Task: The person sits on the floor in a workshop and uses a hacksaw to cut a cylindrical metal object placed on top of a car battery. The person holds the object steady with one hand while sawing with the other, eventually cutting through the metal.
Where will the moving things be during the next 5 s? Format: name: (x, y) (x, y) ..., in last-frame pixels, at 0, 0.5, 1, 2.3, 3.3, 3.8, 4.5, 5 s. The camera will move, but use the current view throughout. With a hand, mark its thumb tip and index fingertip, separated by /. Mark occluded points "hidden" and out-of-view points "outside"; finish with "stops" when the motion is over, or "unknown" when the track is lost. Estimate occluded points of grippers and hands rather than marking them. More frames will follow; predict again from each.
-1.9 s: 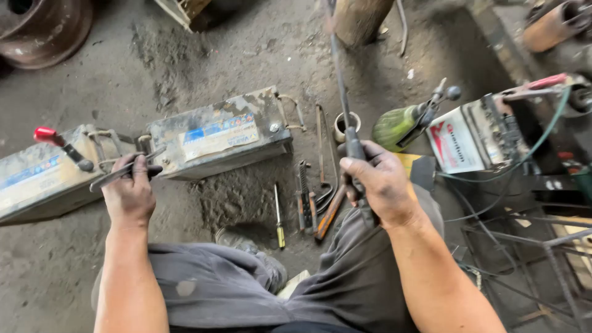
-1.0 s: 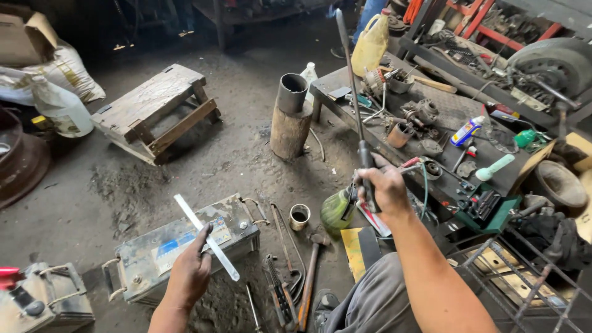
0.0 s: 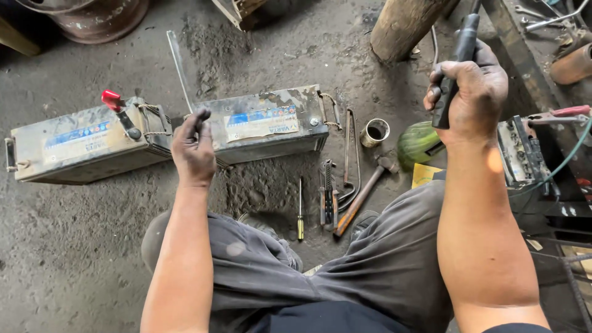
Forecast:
long soldering iron with black handle: (473, 17) outside outside (480, 22) outside stops
left hand: (207, 126)/(203, 111) outside unknown
right hand: (446, 66)/(454, 53) (454, 80)/(464, 59) (467, 78)/(482, 55) (444, 99)/(460, 77) outside (434, 85)/(445, 82) (451, 201)/(457, 179) (377, 179)/(384, 152)

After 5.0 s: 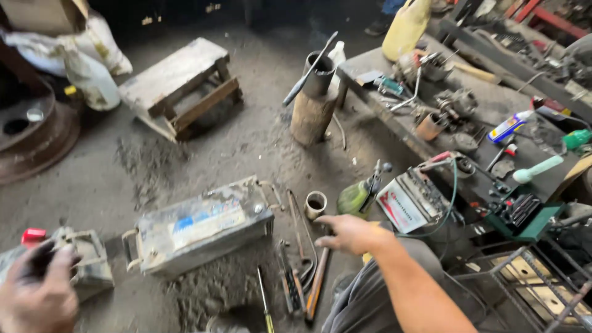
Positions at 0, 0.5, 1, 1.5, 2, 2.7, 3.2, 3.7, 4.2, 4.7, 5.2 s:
left hand: (69, 248)/(60, 244) (220, 228)/(210, 214) (219, 235)/(207, 222) (206, 243)/(194, 230) (207, 243)/(197, 231) (210, 244)/(201, 229) (205, 245)/(195, 232) (201, 232)/(192, 222) (209, 222)/(200, 217) stops
right hand: (318, 244)/(318, 219) (336, 251)/(336, 229) (326, 256)/(326, 232) (320, 256)/(322, 231) (326, 254)/(326, 234) (330, 256)/(328, 237) (360, 196)/(382, 195) (365, 191)/(383, 199) (342, 196)/(354, 210) (339, 186)/(352, 197) (339, 186)/(351, 193)

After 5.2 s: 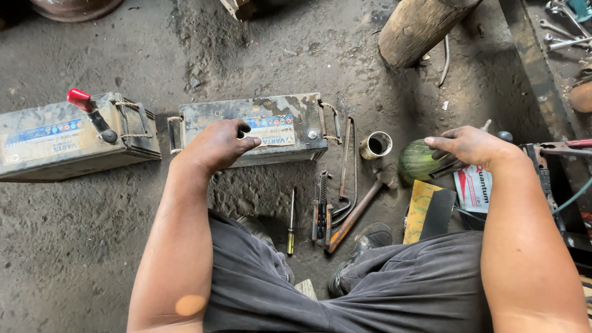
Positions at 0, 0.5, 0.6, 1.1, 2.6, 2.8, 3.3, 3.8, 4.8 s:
wire brush with black handle: (322, 205) (322, 205) (322, 205) (322, 205) (322, 205) (322, 198) (324, 197) (319, 198) (367, 149)
left hand: (259, 142)/(248, 133) (259, 142)/(248, 133) (259, 142)/(248, 134) (258, 142)/(247, 136) (266, 151)/(258, 140) (268, 151)/(260, 139) (265, 153)/(260, 138) (272, 149)/(267, 133) (276, 142)/(273, 128)
right hand: (427, 141)/(437, 154) (427, 140)/(438, 155) (427, 141)/(436, 154) (427, 140)/(437, 153) (322, 215)/(333, 218) (320, 212)/(332, 211) (323, 204)/(330, 202) (319, 209)/(325, 202) (371, 168)/(374, 153)

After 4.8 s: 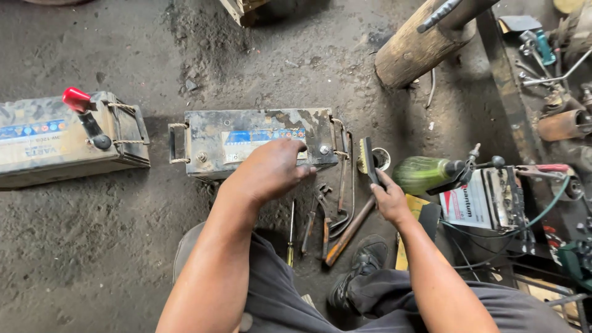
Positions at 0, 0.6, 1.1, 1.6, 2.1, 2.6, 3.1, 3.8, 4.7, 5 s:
wire brush with black handle: (370, 166) (361, 198) stops
left hand: (313, 163)/(303, 148) (289, 166)/(279, 149) (298, 158)/(289, 144) (295, 153)/(285, 137) (288, 155)/(280, 140) (281, 166)/(274, 146) (280, 162)/(271, 146) (290, 162)/(281, 146) (301, 160)/(293, 143) (312, 167)/(306, 147)
right hand: (374, 184)/(375, 170) (425, 156)/(434, 140) outside outside (432, 206)/(432, 200) (430, 213)/(427, 196) (417, 199)/(419, 186) (403, 212)/(409, 209) (335, 220)/(349, 230) (343, 215)/(342, 220)

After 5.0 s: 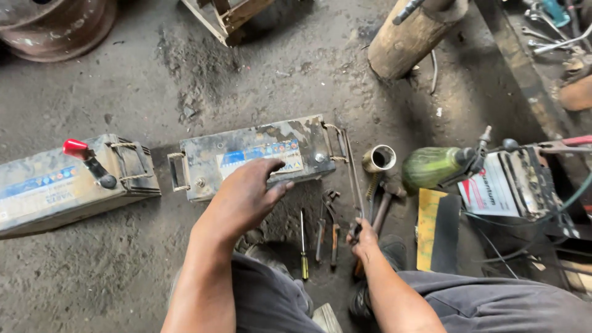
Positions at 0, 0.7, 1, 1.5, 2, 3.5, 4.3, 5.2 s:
metal-framed hacksaw: (353, 180) (325, 159) (323, 158) (324, 161) (323, 158) (318, 141) (314, 157) (316, 169)
left hand: (288, 182)/(283, 161) (303, 174)/(301, 155) (301, 169)/(299, 151) (304, 168)/(303, 150) (307, 171)/(306, 151) (294, 168)/(293, 150) (293, 175)/(292, 151) (273, 151)/(268, 134)
right hand: (354, 217)/(354, 221) (336, 202)/(335, 198) (333, 204)/(332, 197) (333, 211)/(336, 200) (324, 209)/(329, 196) (318, 192)/(322, 183) (319, 203)/(326, 183) (324, 214)/(331, 191)

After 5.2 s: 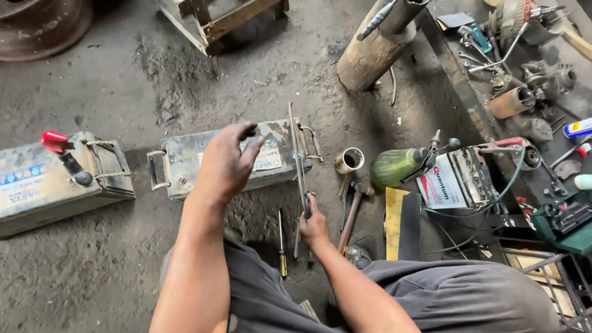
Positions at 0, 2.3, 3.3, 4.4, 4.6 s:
metal-framed hacksaw: (299, 162) (324, 198) stops
left hand: (265, 136)/(260, 122) (251, 120)/(245, 108) (243, 125)/(237, 111) (238, 166)/(228, 154) (244, 166)/(232, 152)
right hand: (304, 209)/(310, 187) outside outside (360, 193)/(358, 173) (358, 193)/(355, 175)

